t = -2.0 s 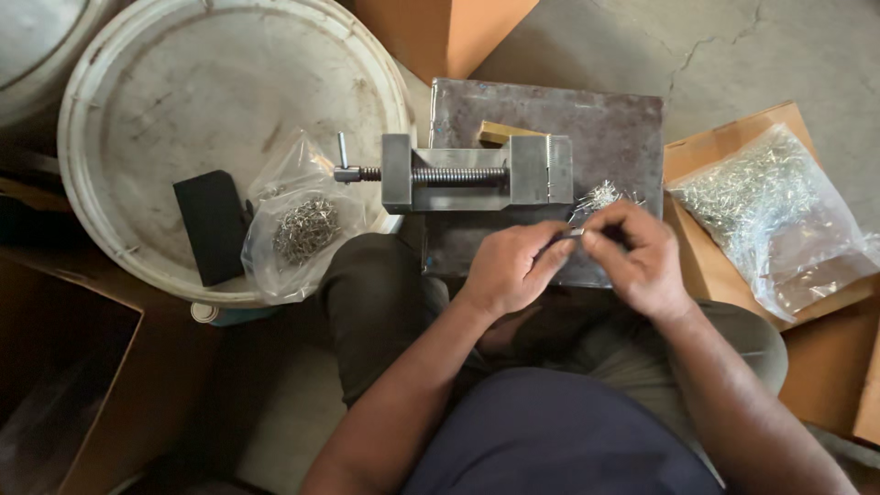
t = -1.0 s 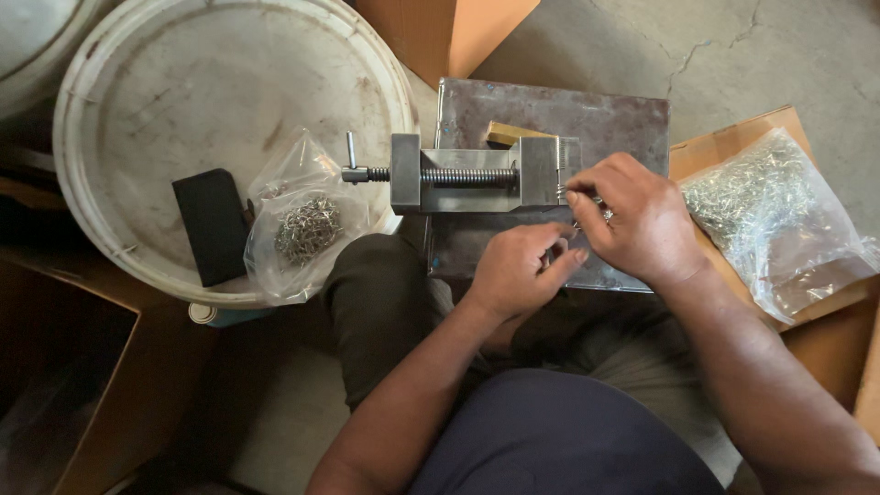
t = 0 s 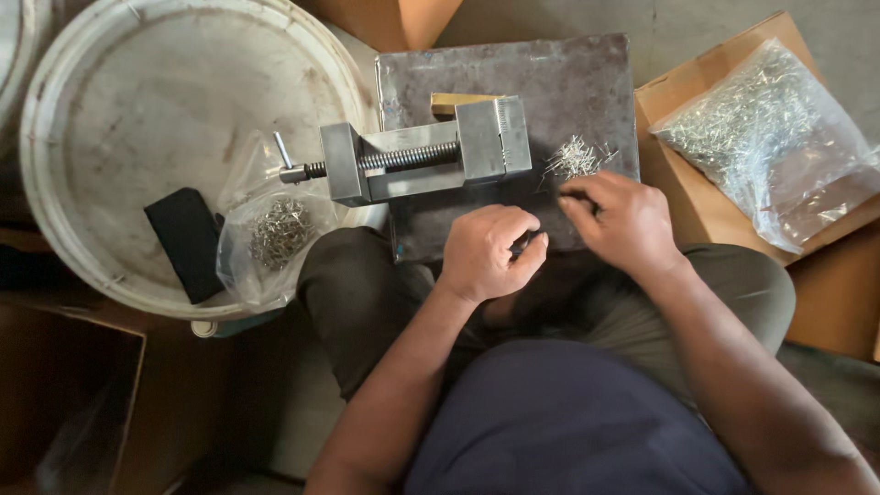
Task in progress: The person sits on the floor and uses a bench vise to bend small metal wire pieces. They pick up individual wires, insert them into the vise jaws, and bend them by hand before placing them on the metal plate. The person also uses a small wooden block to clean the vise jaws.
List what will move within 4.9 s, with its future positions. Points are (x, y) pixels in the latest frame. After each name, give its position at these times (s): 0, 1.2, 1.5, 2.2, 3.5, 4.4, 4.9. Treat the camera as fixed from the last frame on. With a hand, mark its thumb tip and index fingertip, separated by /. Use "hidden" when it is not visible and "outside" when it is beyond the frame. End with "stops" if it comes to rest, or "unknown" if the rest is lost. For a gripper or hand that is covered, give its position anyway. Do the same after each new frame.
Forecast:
small metal wire piece: hidden hidden hidden (550, 212) (521, 160) (519, 156) (524, 151)
left hand: (544, 235)/(530, 235) (546, 235)/(531, 233) (547, 234)/(532, 230) (551, 230)/(537, 230) (551, 225)/(542, 202) stops
right hand: (566, 201)/(566, 189) (567, 236)/(570, 208) (572, 229)/(574, 211) (569, 202)/(561, 208) (535, 157)/(537, 150) (532, 154)/(536, 145) (534, 150)/(541, 141)

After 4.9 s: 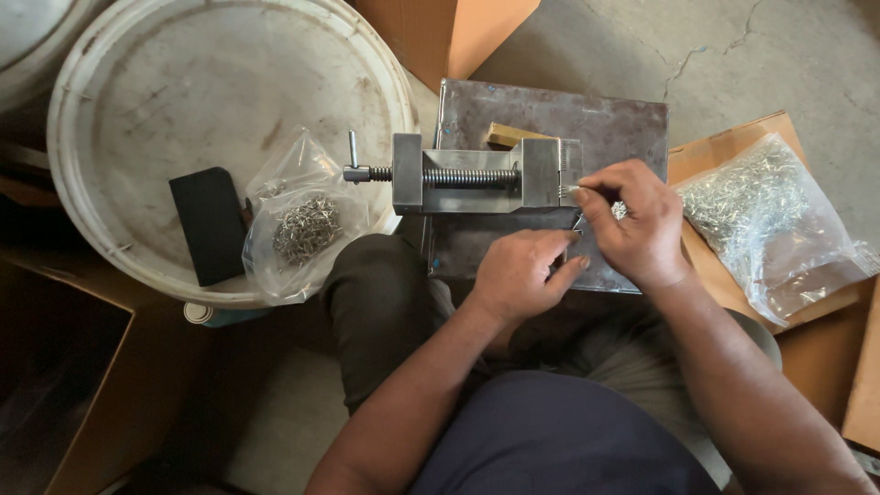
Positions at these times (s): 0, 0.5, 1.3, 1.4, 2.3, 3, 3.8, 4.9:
small metal wire piece: hidden hidden hidden hidden hidden hidden (581, 251) (567, 183)
left hand: (585, 264)/(577, 239) (587, 265)/(578, 241) (586, 265)/(577, 241) (587, 264)/(578, 240) (554, 243)/(551, 235) (569, 255)/(571, 237) (572, 267)/(575, 253) (581, 252)/(570, 221)
right hand: (579, 190)/(588, 182) (584, 187)/(591, 181) (584, 186)/(592, 178) (584, 184)/(593, 177) (606, 198)/(608, 191) (584, 243)/(585, 233) (590, 262)/(592, 249) (576, 187)/(578, 176)

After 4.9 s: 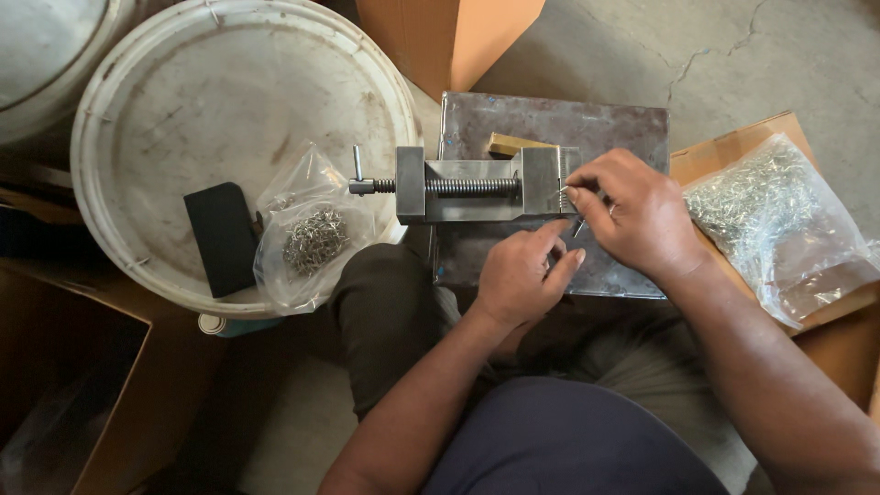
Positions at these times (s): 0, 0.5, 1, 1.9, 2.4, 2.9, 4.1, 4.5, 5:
small metal wire piece: hidden hidden hidden hidden (581, 258) (580, 259) (563, 211) hidden hidden
left hand: (581, 255)/(569, 226) (567, 249)/(557, 244) (568, 250)/(559, 243) (568, 249)/(560, 238) (575, 273)/(575, 255) (569, 275)/(565, 266) (577, 255)/(564, 228) (576, 256)/(563, 224) (578, 263)/(567, 250)
right hand: (573, 192)/(574, 182) (586, 221)/(586, 209) (584, 231)/(584, 220) (578, 251)/(592, 248) (590, 254)/(591, 261) (590, 255)/(585, 262) (577, 213)/(578, 205) (582, 211)/(578, 197) (635, 240)/(637, 230)

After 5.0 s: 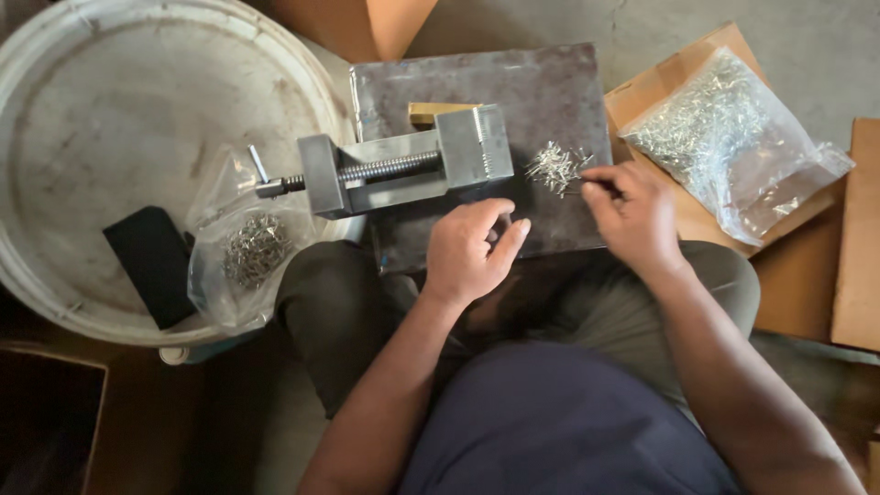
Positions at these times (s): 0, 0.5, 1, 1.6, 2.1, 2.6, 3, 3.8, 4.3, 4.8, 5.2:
small metal wire piece: hidden hidden (567, 186) (539, 210) (539, 238) (531, 241) (512, 214) (489, 170) (491, 163) stops
left hand: (526, 225)/(513, 214) (530, 225)/(517, 212) (531, 227)/(515, 206) (534, 221)/(523, 205) (534, 238)/(534, 257) (530, 236)/(532, 261) (497, 205)/(505, 231) (504, 203)/(498, 207) (509, 207)/(501, 209) stops
right hand: (587, 188)/(588, 177) (559, 196)/(563, 186) (573, 192)/(573, 184) (555, 210)/(551, 206) (546, 246)/(536, 228) (545, 252)/(530, 211) (524, 218)/(527, 205) (501, 172)/(505, 163) (502, 164)/(505, 156) stops

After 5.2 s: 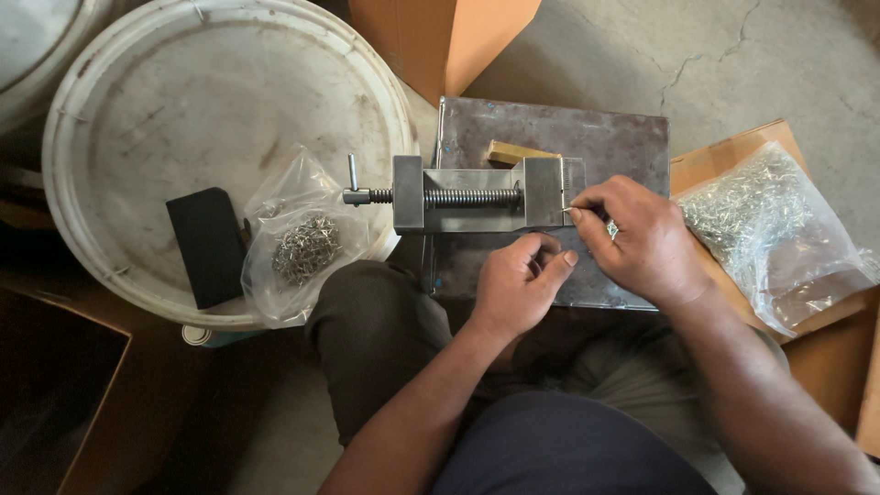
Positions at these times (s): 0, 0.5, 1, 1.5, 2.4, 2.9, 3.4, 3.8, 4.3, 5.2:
small metal wire piece: hidden hidden hidden (587, 271) (571, 221) (565, 211) hidden hidden hidden hidden
left hand: (575, 258)/(560, 256) (551, 252)/(548, 250) (568, 261)/(556, 256) (581, 278)/(580, 254) (584, 279)/(572, 259) (584, 281)/(572, 258) (583, 276)/(572, 255) (570, 267)/(565, 254) (575, 275)/(568, 258) (581, 272)/(570, 276)
right hand: (577, 213)/(580, 205) (610, 216)/(609, 205) (604, 265)/(606, 253) (600, 276)/(594, 275) (589, 224)/(593, 216) (579, 213)/(582, 205) (593, 214)/(592, 203) (611, 257)/(613, 248) (595, 257)/(594, 245) (588, 271)/(589, 261)

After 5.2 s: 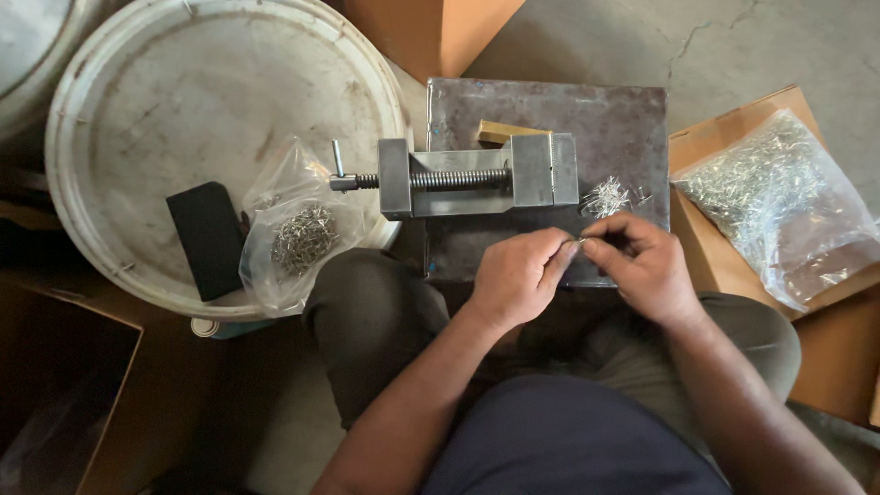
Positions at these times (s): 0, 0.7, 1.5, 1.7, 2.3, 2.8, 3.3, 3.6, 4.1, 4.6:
small metal wire piece: (577, 241) (558, 193) hidden hidden hidden hidden hidden hidden hidden hidden
left hand: (575, 247)/(566, 252) (578, 244)/(568, 228) (568, 244)/(562, 227) stops
right hand: (587, 247)/(588, 237) (573, 196)/(573, 186) (633, 235)/(633, 225) (618, 237)/(620, 223) (653, 209)/(656, 191) (622, 224)/(618, 206) (620, 245)/(617, 229) (602, 239)/(602, 226) (589, 236)/(594, 220) (603, 218)/(606, 213)

